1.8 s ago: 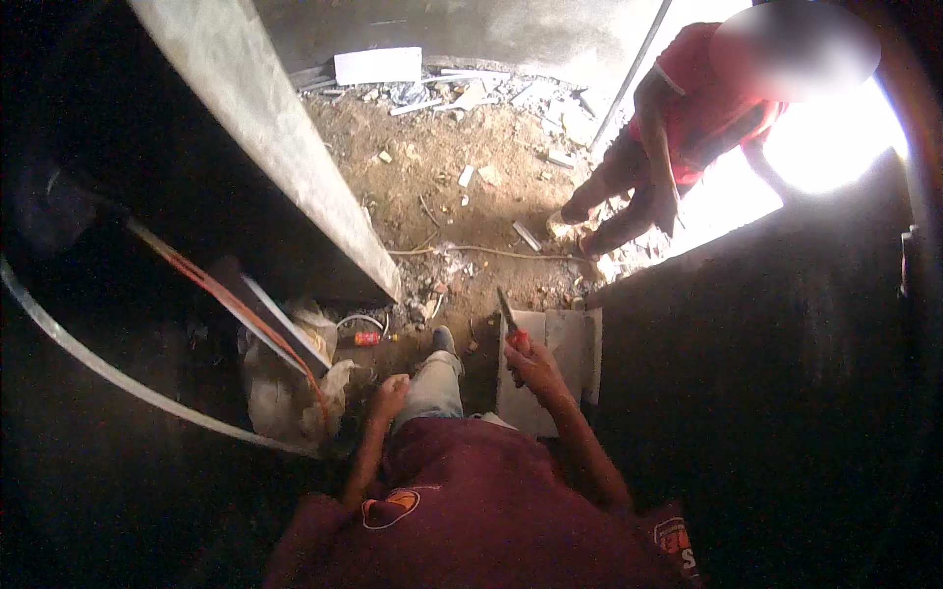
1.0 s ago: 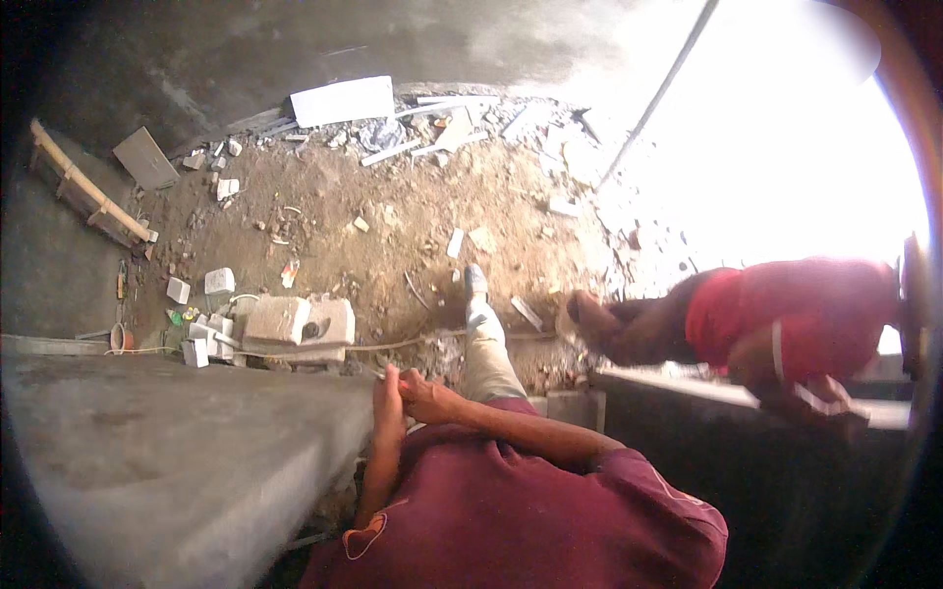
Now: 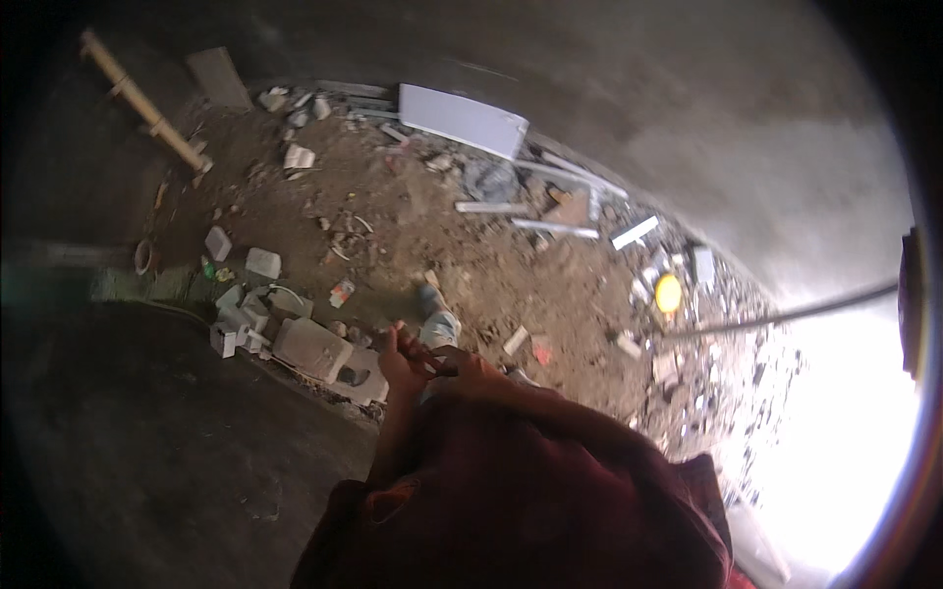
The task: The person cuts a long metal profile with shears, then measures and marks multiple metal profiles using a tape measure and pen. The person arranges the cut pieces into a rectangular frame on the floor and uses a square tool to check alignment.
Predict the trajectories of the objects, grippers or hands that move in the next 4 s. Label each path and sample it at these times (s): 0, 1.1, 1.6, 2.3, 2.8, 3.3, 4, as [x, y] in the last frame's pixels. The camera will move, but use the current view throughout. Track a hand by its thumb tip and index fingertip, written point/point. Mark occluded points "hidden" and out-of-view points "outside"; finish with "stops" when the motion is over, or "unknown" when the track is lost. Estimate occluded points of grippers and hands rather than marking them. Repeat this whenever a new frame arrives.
red-handled metal shears: [415, 358] [303, 200] [210, 185] [154, 179] [146, 195] [121, 201] [105, 222]
left hand: [387, 328]/[401, 324] [280, 213]/[298, 207] [201, 196]/[206, 190] [153, 197]/[158, 188] [151, 215]/[156, 206] [123, 214]/[129, 205] [108, 234]/[113, 227]
right hand: [435, 382]/[435, 355] [312, 182]/[321, 183] [223, 169]/[225, 168] [154, 159]/[155, 164] [137, 180]/[138, 186] [115, 189]/[114, 195] [98, 209]/[99, 219]

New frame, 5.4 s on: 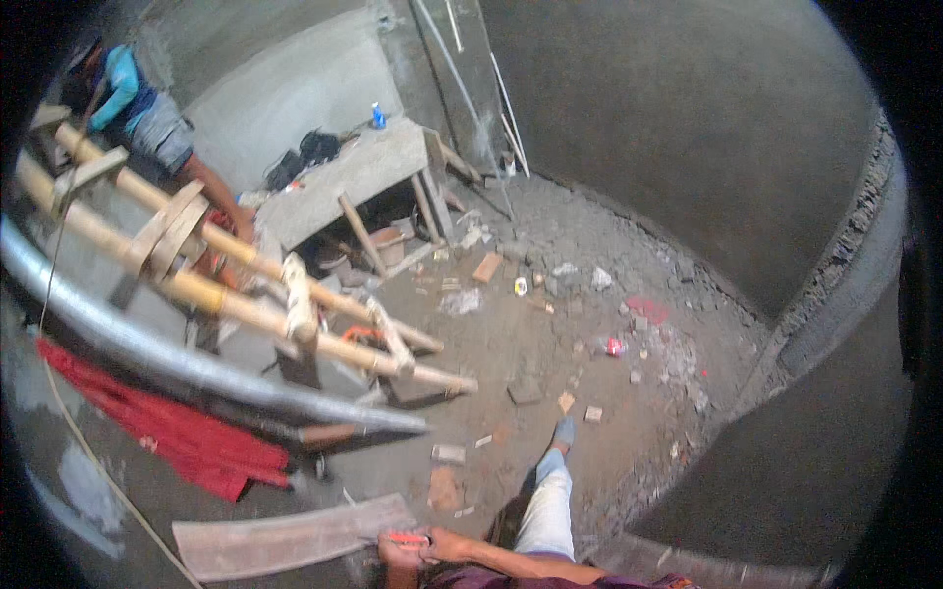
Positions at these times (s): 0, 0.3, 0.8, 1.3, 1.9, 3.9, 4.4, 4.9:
red-handled metal shears: [402, 539] [485, 396] [542, 264] [554, 182] [498, 81] [550, 29] [621, 151] [620, 164]
long silver metal profile: [464, 91] [464, 91] [464, 91] [464, 91] [464, 91] [573, 87] [652, 98] [621, 67]
left hand: [374, 531]/[390, 527] [471, 389]/[489, 399] [535, 259]/[550, 271] [537, 187]/[534, 189] [489, 215]/[482, 227] [589, 99]/[594, 98] [628, 87]/[636, 92] [602, 66]/[610, 72]
right hand: [410, 558]/[403, 544] [520, 408]/[505, 396] [544, 271]/[545, 262] [549, 181]/[554, 199] [490, 89]/[495, 90] [559, 30]/[559, 36] [610, 145]/[613, 152] [602, 161]/[610, 168]

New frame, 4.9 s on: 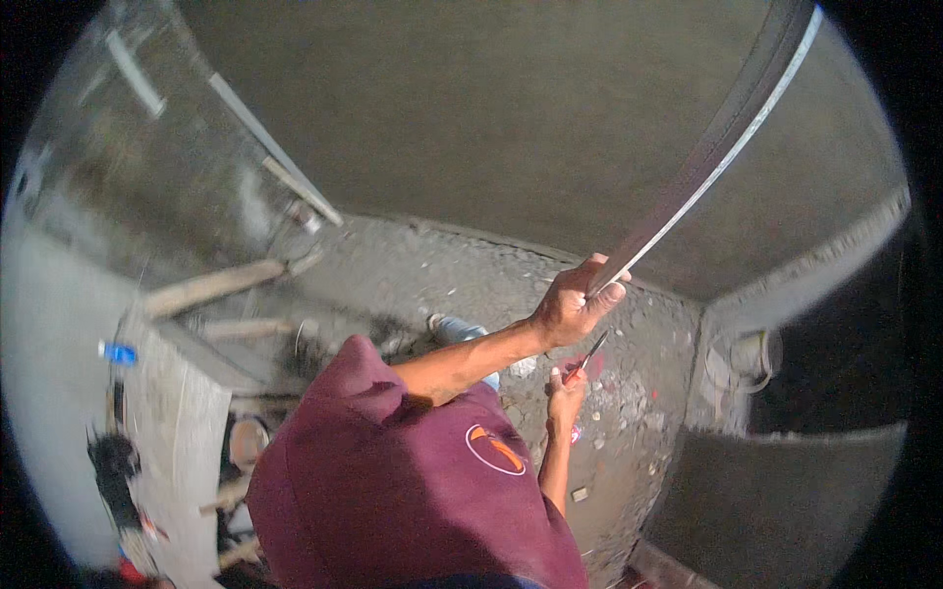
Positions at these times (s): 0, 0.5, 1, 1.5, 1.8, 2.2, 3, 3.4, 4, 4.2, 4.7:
red-handled metal shears: [581, 364] [569, 363] [637, 375] [703, 365] [735, 346] [742, 342] [708, 312] [753, 385] [809, 309] stops
long silver metal profile: [641, 243] [490, 270] [581, 350] [660, 354] [694, 342] [677, 348] [783, 339] [783, 285] [792, 265] [793, 270] [789, 272]
left hand: [618, 289]/[619, 275] [561, 312]/[564, 291] [575, 328]/[566, 321] [583, 308]/[568, 309] [591, 296]/[567, 303] [584, 335]/[563, 322] [793, 361]/[799, 336] [797, 287]/[790, 290] [807, 273]/[798, 268] [806, 278]/[799, 274] [803, 282]/[799, 271]
right hand: [551, 369]/[562, 369] [557, 359]/[569, 351] [629, 380]/[640, 378] [696, 370]/[705, 362] [730, 357]/[743, 348] [742, 350]/[749, 346] [709, 323]/[708, 316] [754, 380]/[748, 376] [808, 315]/[807, 315] stops

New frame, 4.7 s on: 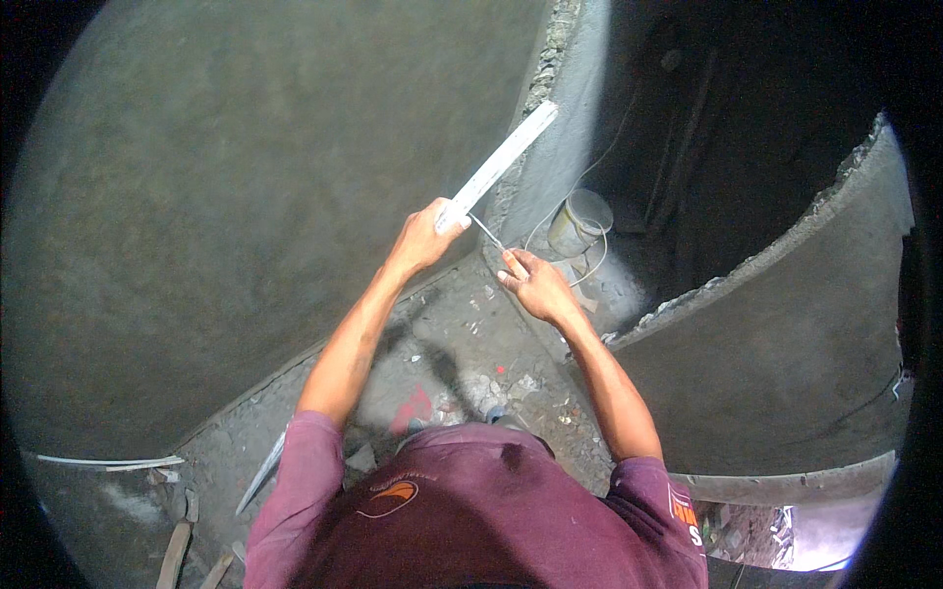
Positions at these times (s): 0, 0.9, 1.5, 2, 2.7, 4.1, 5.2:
red-handled metal shears: [504, 249] [502, 255] [501, 254] [503, 260] [512, 281] [512, 288] [540, 305]
long silver metal profile: [446, 221] [449, 224] [447, 226] [447, 241] [453, 246] [469, 279] [462, 273]
left hand: [464, 223]/[453, 210] [466, 227]/[456, 226] [469, 227]/[454, 231] [473, 245]/[449, 235] [473, 257]/[459, 257] [483, 279]/[473, 265] [479, 278]/[466, 270]
right hand: [500, 272]/[509, 254] [499, 277]/[507, 256] [499, 277]/[508, 260] [508, 271]/[520, 279] [517, 300]/[524, 271] [517, 305]/[522, 301] [544, 329]/[552, 305]

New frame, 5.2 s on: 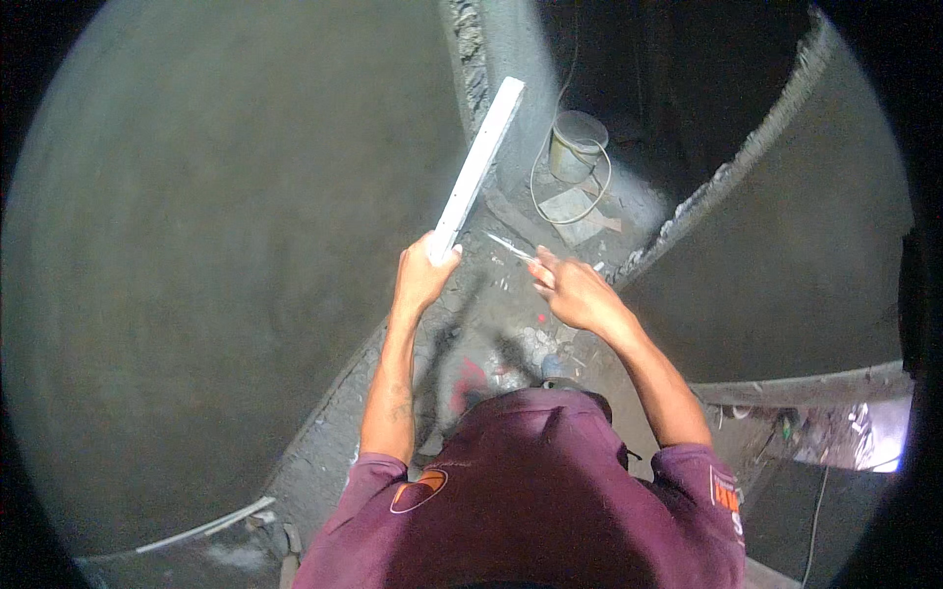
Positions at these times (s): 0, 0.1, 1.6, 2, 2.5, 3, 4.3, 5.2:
red-handled metal shears: [528, 258] [514, 259] [513, 261] [542, 148] [492, 138] [475, 139] [399, 389] [398, 400]
long silver metal profile: [439, 250] [440, 253] [461, 267] [457, 293] [424, 283] [385, 359] [346, 371] [345, 373]
left hand: [457, 249]/[444, 245] [458, 252]/[444, 248] [473, 275]/[461, 267] [446, 274]/[466, 281] [422, 274]/[437, 275] [394, 383]/[390, 362] [348, 390]/[350, 372] [347, 383]/[349, 382]
right hand: [538, 283]/[542, 253] [526, 282]/[530, 251] [524, 271]/[523, 250] [516, 171]/[517, 182] [470, 162]/[457, 166] [461, 134]/[456, 156] [396, 418]/[423, 397] [391, 424]/[421, 403]

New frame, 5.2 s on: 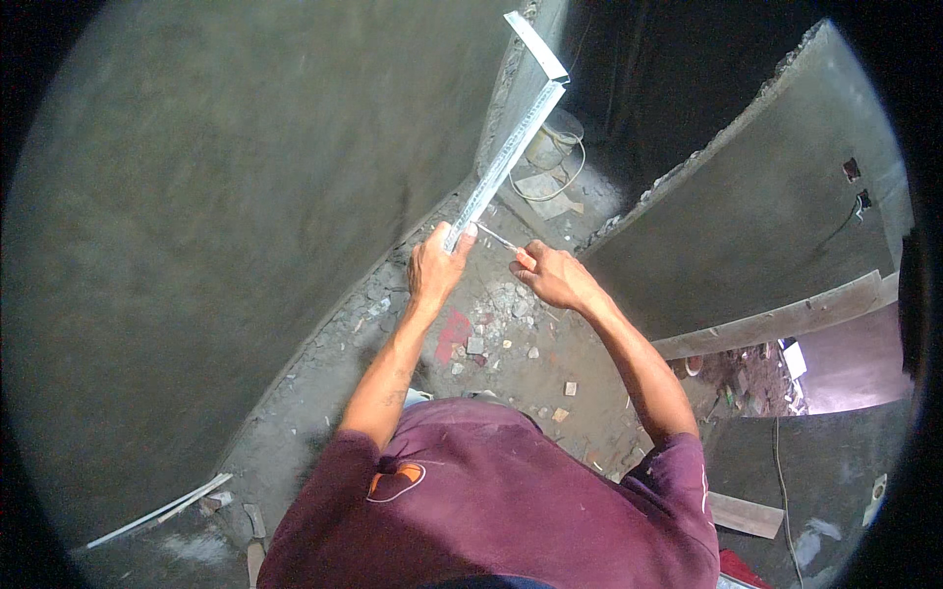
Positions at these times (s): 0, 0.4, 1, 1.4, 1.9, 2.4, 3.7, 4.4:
red-handled metal shears: [516, 250] [516, 255] [519, 256] [528, 269] [530, 278] [537, 278] [521, 273] [540, 287]
long silver metal profile: [460, 228] [459, 234] [462, 236] [464, 246] [474, 255] [493, 268] [468, 258] [470, 267]
left hand: [473, 230]/[450, 246] [475, 232]/[448, 251] [479, 240]/[451, 252] [484, 249]/[463, 263] [493, 259]/[469, 264] [501, 274]/[479, 275] [486, 265]/[463, 271] [491, 282]/[467, 284]
right hand: [514, 269]/[529, 259] [513, 271]/[531, 264] [518, 269]/[535, 269] [528, 289]/[532, 256] [533, 296]/[540, 262] [537, 293]/[540, 264] [529, 287]/[529, 259] [555, 294]/[552, 265]

